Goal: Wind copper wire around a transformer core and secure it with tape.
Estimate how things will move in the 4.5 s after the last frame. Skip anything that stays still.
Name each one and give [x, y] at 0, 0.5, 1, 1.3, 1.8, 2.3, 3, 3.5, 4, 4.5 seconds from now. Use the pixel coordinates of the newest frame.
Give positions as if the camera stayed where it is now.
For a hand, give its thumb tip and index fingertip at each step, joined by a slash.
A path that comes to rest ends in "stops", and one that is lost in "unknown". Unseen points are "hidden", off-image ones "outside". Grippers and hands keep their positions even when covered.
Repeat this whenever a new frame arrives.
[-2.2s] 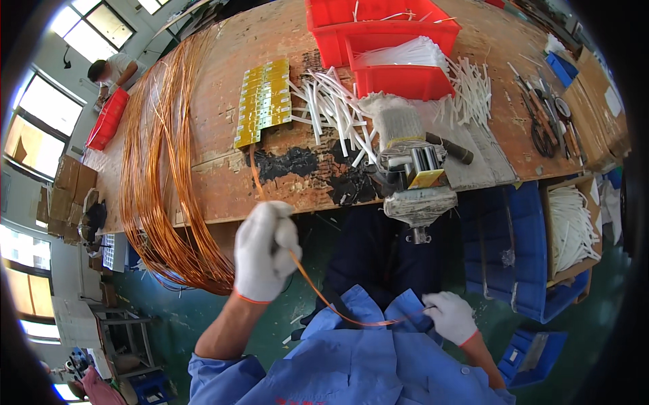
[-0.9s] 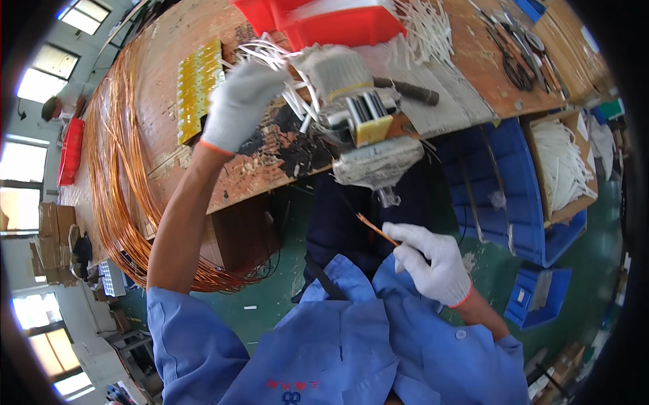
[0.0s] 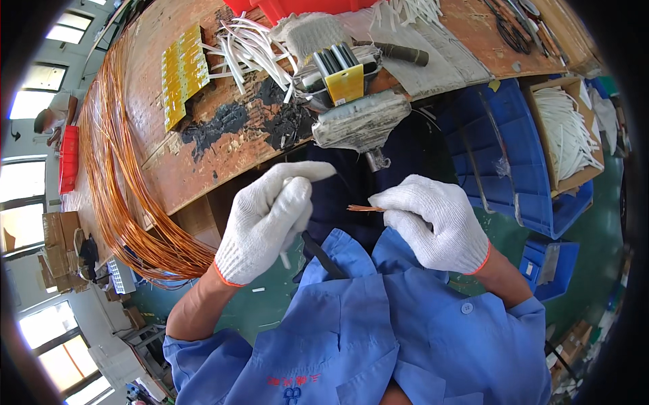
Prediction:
copper wire strand: [369, 209] [369, 213] [368, 218] [368, 222] [369, 213] [366, 222] [355, 230] [350, 232] [349, 235] [344, 231]
white insulating sleeve: [285, 259] [310, 251] [344, 242] [292, 279] [313, 196] [338, 223] [256, 207] [237, 202] [232, 198] hidden
left hand: [304, 180]/[325, 181] [343, 214]/[348, 236] [343, 225]/[341, 223] [336, 185]/[339, 237] [322, 193]/[329, 207] [337, 235]/[348, 214] [334, 243]/[345, 206] [324, 243]/[334, 203] [327, 239]/[339, 207] [311, 250]/[316, 239]
right hand: [389, 215]/[380, 201] [368, 230]/[360, 213] [371, 241]/[368, 229] [383, 230]/[379, 220] [377, 225]/[377, 209] [374, 236]/[369, 217] [371, 240]/[363, 222] [365, 241]/[355, 229] [360, 244]/[355, 229] [378, 241]/[371, 223]

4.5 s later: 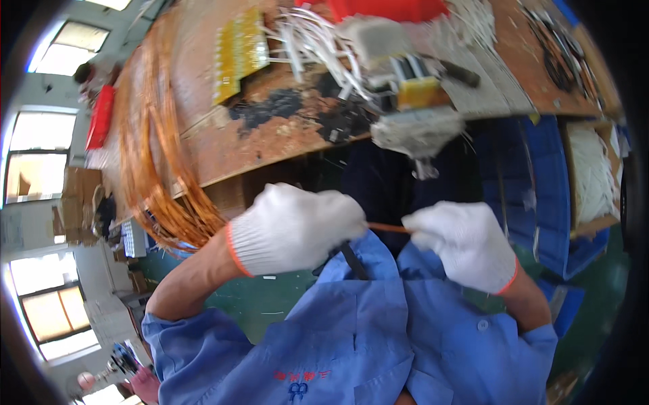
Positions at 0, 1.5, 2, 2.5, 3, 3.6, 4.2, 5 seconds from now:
copper wire strand: [385, 228] [425, 216] [346, 153] [402, 44] [410, 101] [463, 108] [466, 114] [467, 107]
white insulating sleeve: hidden [285, 168] [380, 177] hidden hidden [414, 187] stops
left hand: [350, 241]/[358, 231] [378, 209]/[369, 202] [433, 244]/[428, 233] [354, 61]/[354, 51] [405, 131]/[400, 125] [406, 141]/[401, 107] [399, 139]/[400, 114] [408, 129]/[401, 99]
right hand: [414, 245]/[412, 225] [441, 235]/[435, 219] [469, 242]/[461, 237] [456, 41]/[436, 23] [447, 105]/[439, 89] [462, 41]/[455, 40] [489, 35]/[490, 32] unknown

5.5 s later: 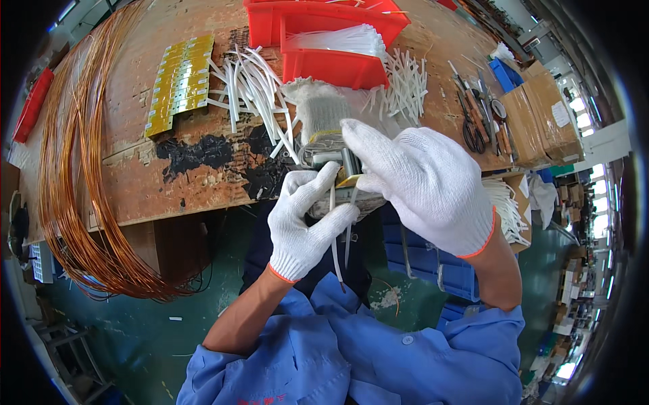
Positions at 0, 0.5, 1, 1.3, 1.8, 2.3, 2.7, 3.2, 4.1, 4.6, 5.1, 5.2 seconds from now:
copper wire strand: [341, 174] [342, 181] [384, 173] [354, 205] [335, 182] [355, 211] [333, 181] [344, 184] [360, 188] [347, 183] [342, 179] [354, 185]
white insulating sleeve: [334, 243] [335, 246] [337, 251] [330, 198] [331, 202] [332, 200] [327, 201] [330, 264] [331, 201] stops
white cable tie: [349, 235] [357, 239] [363, 247] stops
left hand: [349, 212]/[330, 166] [347, 205]/[331, 168] [345, 191]/[330, 162] [343, 192]/[329, 164] [352, 204]/[299, 164] [347, 197]/[337, 162] [339, 191]/[311, 150] [322, 180]/[325, 160] [375, 205]/[350, 155] [372, 199]/[345, 158] [370, 192]/[342, 158] [377, 198]/[349, 156]
right hand: [374, 180]/[352, 129] [368, 184]/[347, 139] [402, 189]/[396, 175] [372, 259]/[375, 245] [336, 152]/[345, 152] [370, 266]/[375, 247] [354, 151]/[344, 154] [360, 173]/[360, 178] [384, 257]/[391, 245] [394, 211]/[400, 206] [371, 149]/[386, 166] [397, 223]/[399, 217]

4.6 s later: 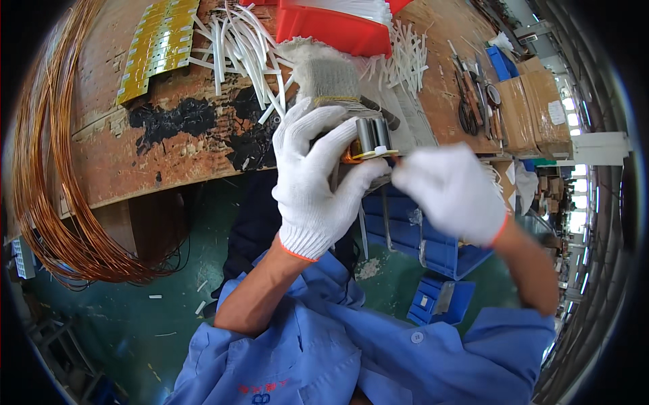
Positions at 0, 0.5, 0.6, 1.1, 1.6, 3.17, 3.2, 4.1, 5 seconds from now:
copper wire strand: [350, 156] [345, 151] [359, 159] [348, 152] [349, 153] [349, 148] [352, 159] hidden [431, 176]
left hand: [376, 175]/[351, 128] [374, 167]/[349, 128] [381, 174]/[358, 126] [374, 166]/[352, 131] [378, 173]/[351, 140] [380, 171]/[353, 131] [379, 172]/[353, 131] [375, 187]/[349, 143] [363, 166]/[330, 118]
right hand: [402, 191]/[406, 185] [381, 121]/[393, 141] [404, 203]/[405, 197] [385, 118]/[390, 136] [331, 122]/[333, 98] [310, 256]/[329, 226] [308, 256]/[329, 226] [303, 134]/[294, 124] [303, 203]/[308, 172]

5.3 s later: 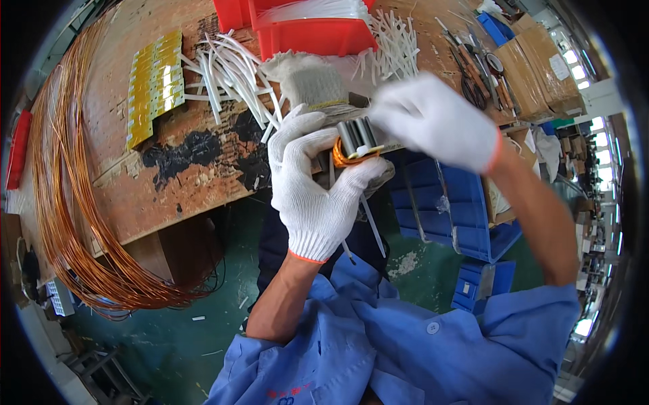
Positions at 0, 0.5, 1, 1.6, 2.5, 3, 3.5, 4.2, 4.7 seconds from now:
copper wire strand: [345, 159] [359, 158] hidden hidden [353, 155] [350, 159] [348, 163] [352, 160] [354, 158]
left hand: [378, 166]/[336, 137] [384, 163]/[341, 141] [371, 168]/[328, 146] [372, 166]/[328, 146] [374, 167]/[326, 136] [366, 181]/[327, 159] [361, 166]/[336, 136] [353, 187]/[332, 161] [369, 171]/[342, 132]
right hand: [377, 123]/[389, 138] [328, 117]/[329, 102] [312, 173]/[308, 159] [309, 177]/[300, 163] [380, 126]/[407, 141] [306, 160]/[312, 137] [388, 233]/[394, 225] [326, 181]/[320, 155] [370, 121]/[366, 124]

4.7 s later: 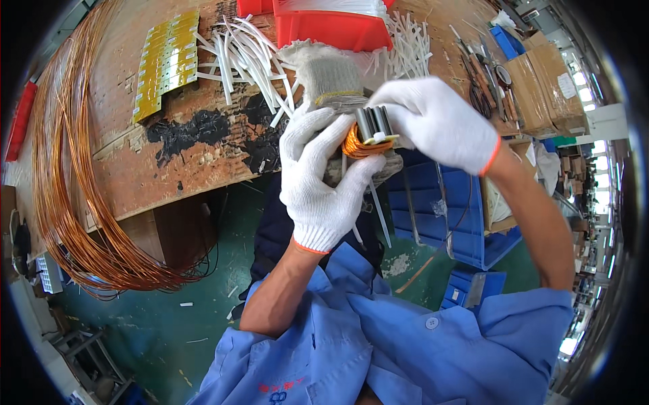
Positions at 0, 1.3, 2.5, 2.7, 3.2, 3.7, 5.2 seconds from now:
copper wire strand: [359, 148] [365, 148] [354, 145] [355, 148] [360, 148] [351, 154] [361, 131]
left hand: [372, 161]/[350, 121] [386, 159]/[350, 121] [385, 157]/[344, 111] [387, 156]/[343, 116] [379, 155]/[353, 110] [386, 245]/[417, 234] [428, 277]/[428, 265]
right hand: [377, 113]/[372, 115] [329, 113]/[337, 95] [355, 212]/[352, 178] [327, 128]/[341, 114] [405, 178]/[412, 170] [426, 165]/[416, 173] [446, 275]/[444, 270]

